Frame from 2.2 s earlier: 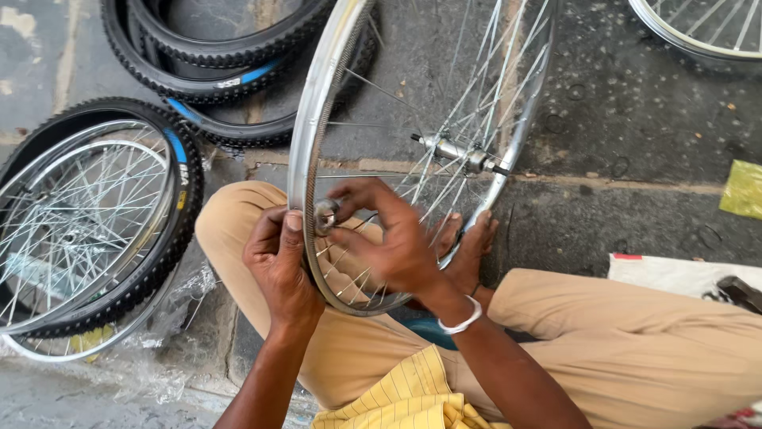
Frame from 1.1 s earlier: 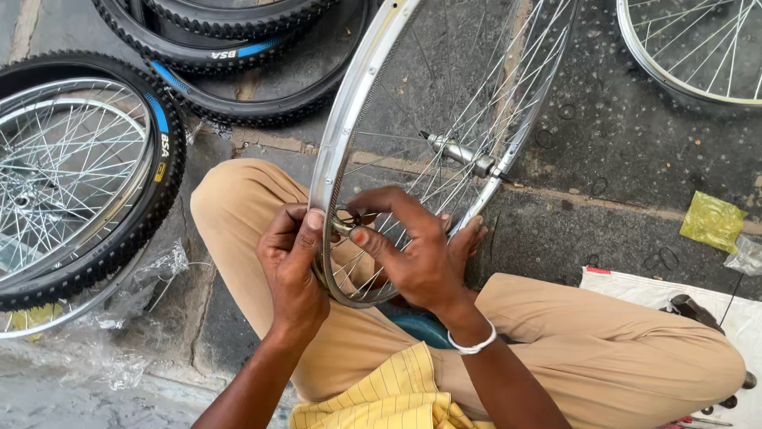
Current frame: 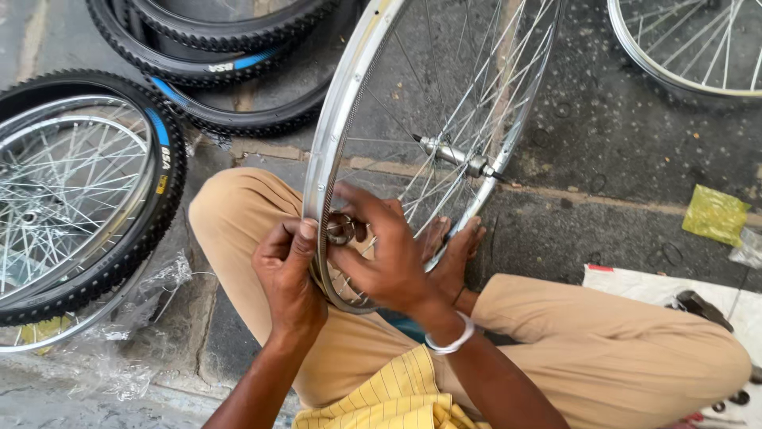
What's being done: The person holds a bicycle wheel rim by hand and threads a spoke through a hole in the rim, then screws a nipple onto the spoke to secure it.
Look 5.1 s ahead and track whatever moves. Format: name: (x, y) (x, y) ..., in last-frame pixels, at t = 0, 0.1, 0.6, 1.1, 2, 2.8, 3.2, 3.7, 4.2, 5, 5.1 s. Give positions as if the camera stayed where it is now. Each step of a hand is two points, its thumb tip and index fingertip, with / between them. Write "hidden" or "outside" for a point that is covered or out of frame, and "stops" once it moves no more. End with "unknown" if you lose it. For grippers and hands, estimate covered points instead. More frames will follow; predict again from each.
silver spoked bicycle wheel: (452, 155) (451, 156) (453, 154) (452, 155) (454, 155) (453, 160) (454, 159) (451, 163) (445, 167) (449, 163) (441, 169)
round metal spoke wrench: (339, 228) (337, 226) (340, 229) (339, 227) (345, 181) (320, 212) (319, 213) (324, 221) (299, 229) (314, 216) (319, 213)
left hand: (307, 222)/(317, 226) (308, 226)/(318, 220) (304, 227)/(314, 226) (309, 232)/(323, 219) (300, 195)/(315, 220) (286, 209)/(295, 209) (288, 208)/(299, 204) (123, 264)/(129, 252) (240, 337)/(249, 345) (268, 350)/(276, 362) (239, 324)/(249, 336)
right hand: (337, 250)/(341, 195) (354, 248)/(351, 231) (346, 244)/(346, 193) (351, 250)/(359, 232) (346, 203)/(356, 173) (321, 222)/(326, 184) (322, 225)/(317, 166) (339, 231)/(329, 211) (318, 242)/(309, 224) (310, 243)/(316, 216) (318, 236)/(326, 212)

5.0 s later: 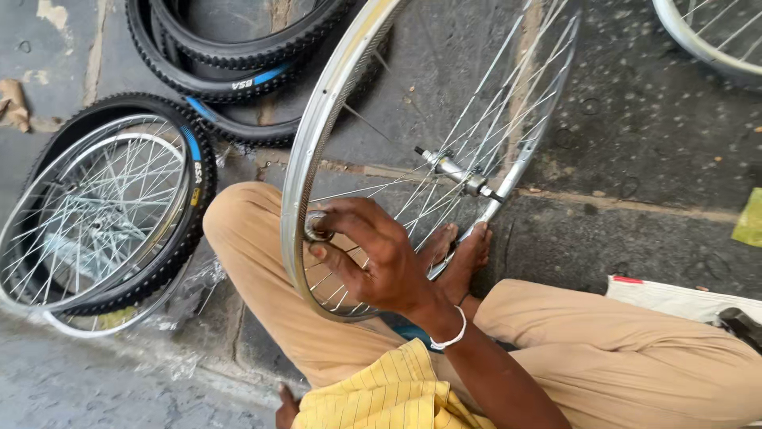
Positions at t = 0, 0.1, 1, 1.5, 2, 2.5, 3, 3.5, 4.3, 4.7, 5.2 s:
round metal spoke wrench: (318, 225) (325, 221) (338, 238) (347, 230) (333, 240) (328, 232) (334, 234) (333, 239) (352, 201) (326, 218) (326, 219)
left hand: (302, 342)/(309, 354) (275, 317)/(284, 328) (307, 235)/(322, 251) (313, 232)/(323, 225) (300, 234)/(315, 233) (294, 229)/(311, 230) (300, 232)/(312, 230) (300, 234)/(313, 224) (296, 201)/(321, 221) (291, 215)/(304, 220) (291, 217)/(302, 214)
right hand: (314, 250)/(319, 225) (324, 243)/(331, 220) (343, 254)/(337, 232) (351, 225)/(344, 193) (340, 261)/(332, 224) (342, 264)/(332, 218) (336, 262)/(331, 219) (338, 245)/(328, 210) (350, 219)/(363, 189) (331, 236)/(331, 216) (323, 241)/(323, 181)

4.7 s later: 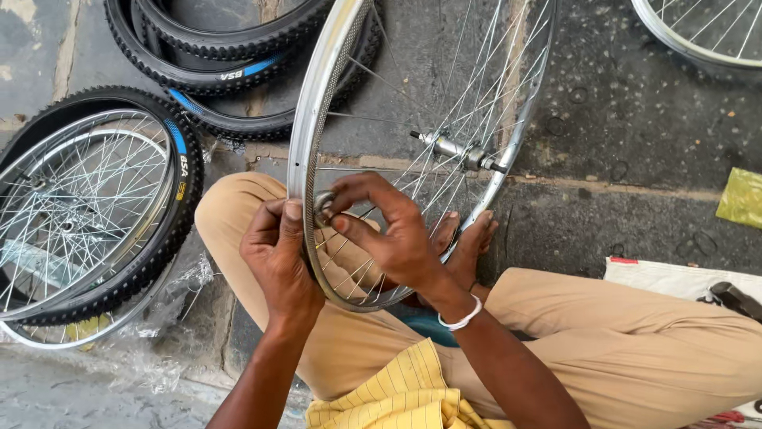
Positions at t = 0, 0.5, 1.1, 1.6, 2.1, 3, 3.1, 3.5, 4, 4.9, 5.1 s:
round metal spoke wrench: (325, 207) (323, 210) (332, 207) (403, 184) (352, 216) (344, 215) (353, 218) (363, 197) (336, 205) (337, 203) (337, 199)
left hand: (289, 205)/(302, 211) (289, 208)/(299, 205) (296, 211)/(301, 196) (307, 175)/(329, 205) (314, 214)/(330, 208) (313, 215)/(326, 209) (316, 217)/(326, 211) (282, 174)/(308, 193) (305, 201)/(315, 206) (306, 204)/(312, 193) (306, 202)/(312, 194)
right hand: (331, 225)/(330, 205) (321, 233)/(319, 171) (334, 218)/(328, 169) (388, 204)/(412, 177) (343, 222)/(360, 185) (357, 239)/(366, 215) (348, 214)/(346, 167) (357, 206)/(359, 200) (354, 223)/(340, 197) (334, 212)/(334, 158) (336, 216)/(342, 179)

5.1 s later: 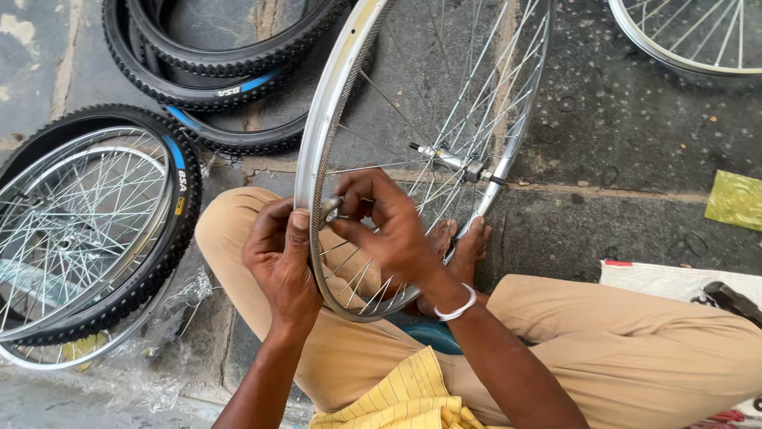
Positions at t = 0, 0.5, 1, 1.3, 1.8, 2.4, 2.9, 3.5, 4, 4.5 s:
round metal spoke wrench: (330, 210) (334, 210) (345, 200) (387, 179) (347, 218) (344, 223) (337, 222) (369, 186) (339, 207) (332, 213)
left hand: (299, 213)/(305, 205) (302, 211)/(312, 196) (289, 188)/(308, 193) (307, 187)/(327, 216) (313, 222)/(326, 213) (311, 224)/(324, 214) (308, 222)/(323, 219) (296, 175)/(320, 201) (304, 210)/(315, 202) (295, 207)/(304, 207)
right hand: (329, 227)/(335, 191) (332, 214)/(341, 182) (336, 219)/(338, 192) (376, 197)/(392, 170) (349, 225)/(347, 186) (352, 217)/(350, 192) (343, 251)/(334, 201) (367, 206)/(382, 175) (333, 220)/(340, 176) (354, 232)/(346, 211)

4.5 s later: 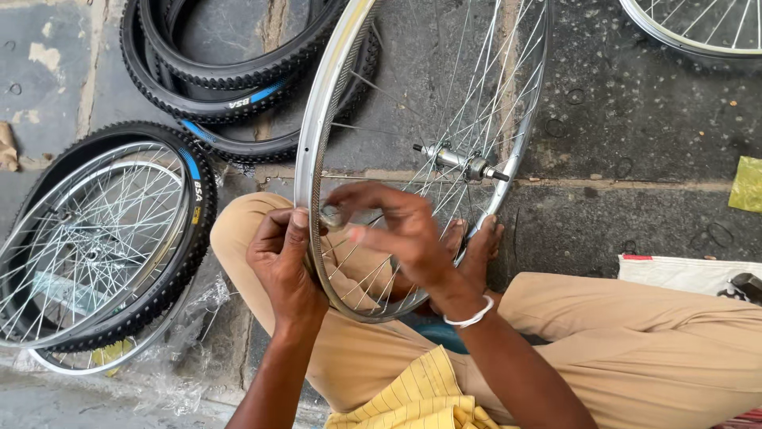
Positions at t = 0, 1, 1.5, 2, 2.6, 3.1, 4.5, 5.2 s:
silver spoked bicycle wheel: (455, 160) (440, 156) (449, 163) (453, 155) (450, 156) (459, 162) stops
round metal spoke wrench: (332, 217) (365, 187) (349, 227) (357, 225) (348, 223) (352, 228) (338, 212) (337, 210)
left hand: (297, 213)/(306, 213) (294, 160)/(319, 187) (321, 225)/(334, 232) (323, 224)/(330, 217) (322, 229)/(335, 217) (324, 222)/(339, 227) (308, 216)/(317, 207) (313, 216)/(331, 206)
right hand: (355, 235)/(346, 214) (364, 204)/(379, 185) (364, 236)/(356, 222) (358, 232)/(363, 185) (354, 243)/(364, 220) (348, 245)/(356, 224) (346, 228)/(353, 206) (340, 245)/(352, 236)

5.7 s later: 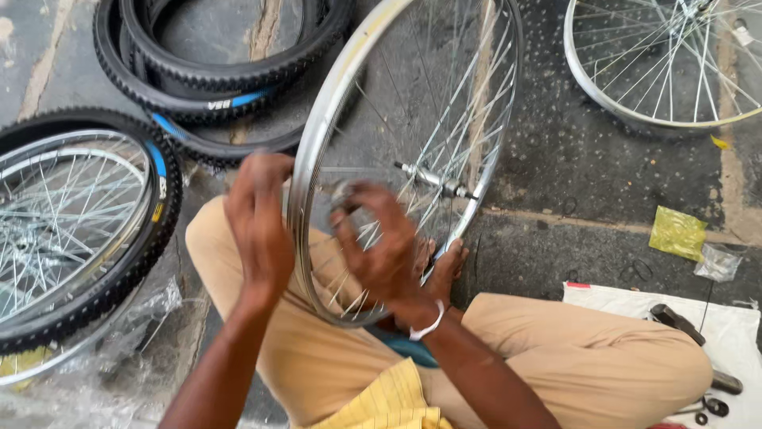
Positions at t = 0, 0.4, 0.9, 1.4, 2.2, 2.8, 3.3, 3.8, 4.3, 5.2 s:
round metal spoke wrench: (343, 197) (333, 213) (336, 213) (338, 212) (330, 198) (324, 232) (344, 219) (323, 229) (325, 226) (381, 203)
left hand: (298, 174)/(315, 199) (307, 208)/(317, 223) (309, 205)/(315, 205) (312, 205)/(318, 205) (296, 167)/(313, 201) (297, 224)/(306, 227) (298, 229)/(300, 216) (294, 228)/(298, 217) (296, 227)/(303, 221) (295, 179)/(316, 207)
right hand: (335, 214)/(348, 196) (347, 245)/(348, 192) (350, 229)/(351, 214) (331, 222)/(333, 189) (335, 216)/(334, 206) (328, 241)/(325, 211) (348, 226)/(349, 206) (322, 241)/(316, 201) (343, 243)/(342, 231) (371, 219)/(389, 194)

